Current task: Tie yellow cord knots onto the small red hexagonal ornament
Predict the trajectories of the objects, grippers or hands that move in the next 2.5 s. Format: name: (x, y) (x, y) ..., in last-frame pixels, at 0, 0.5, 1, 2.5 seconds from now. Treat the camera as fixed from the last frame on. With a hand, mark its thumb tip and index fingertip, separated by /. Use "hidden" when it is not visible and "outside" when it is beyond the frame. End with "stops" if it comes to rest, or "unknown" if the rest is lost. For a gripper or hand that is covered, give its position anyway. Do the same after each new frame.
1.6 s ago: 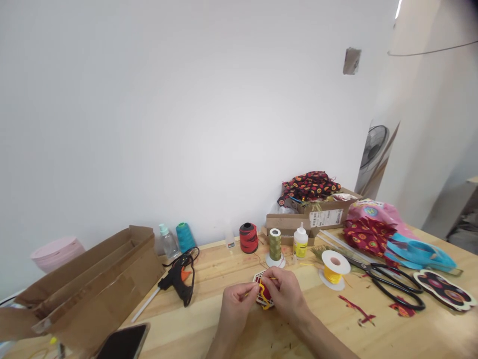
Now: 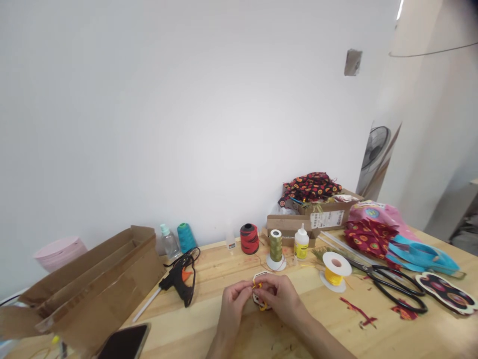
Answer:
left hand: (255, 286)/(262, 282) (256, 284)/(262, 287) (254, 283)/(258, 301) (254, 283)/(255, 292)

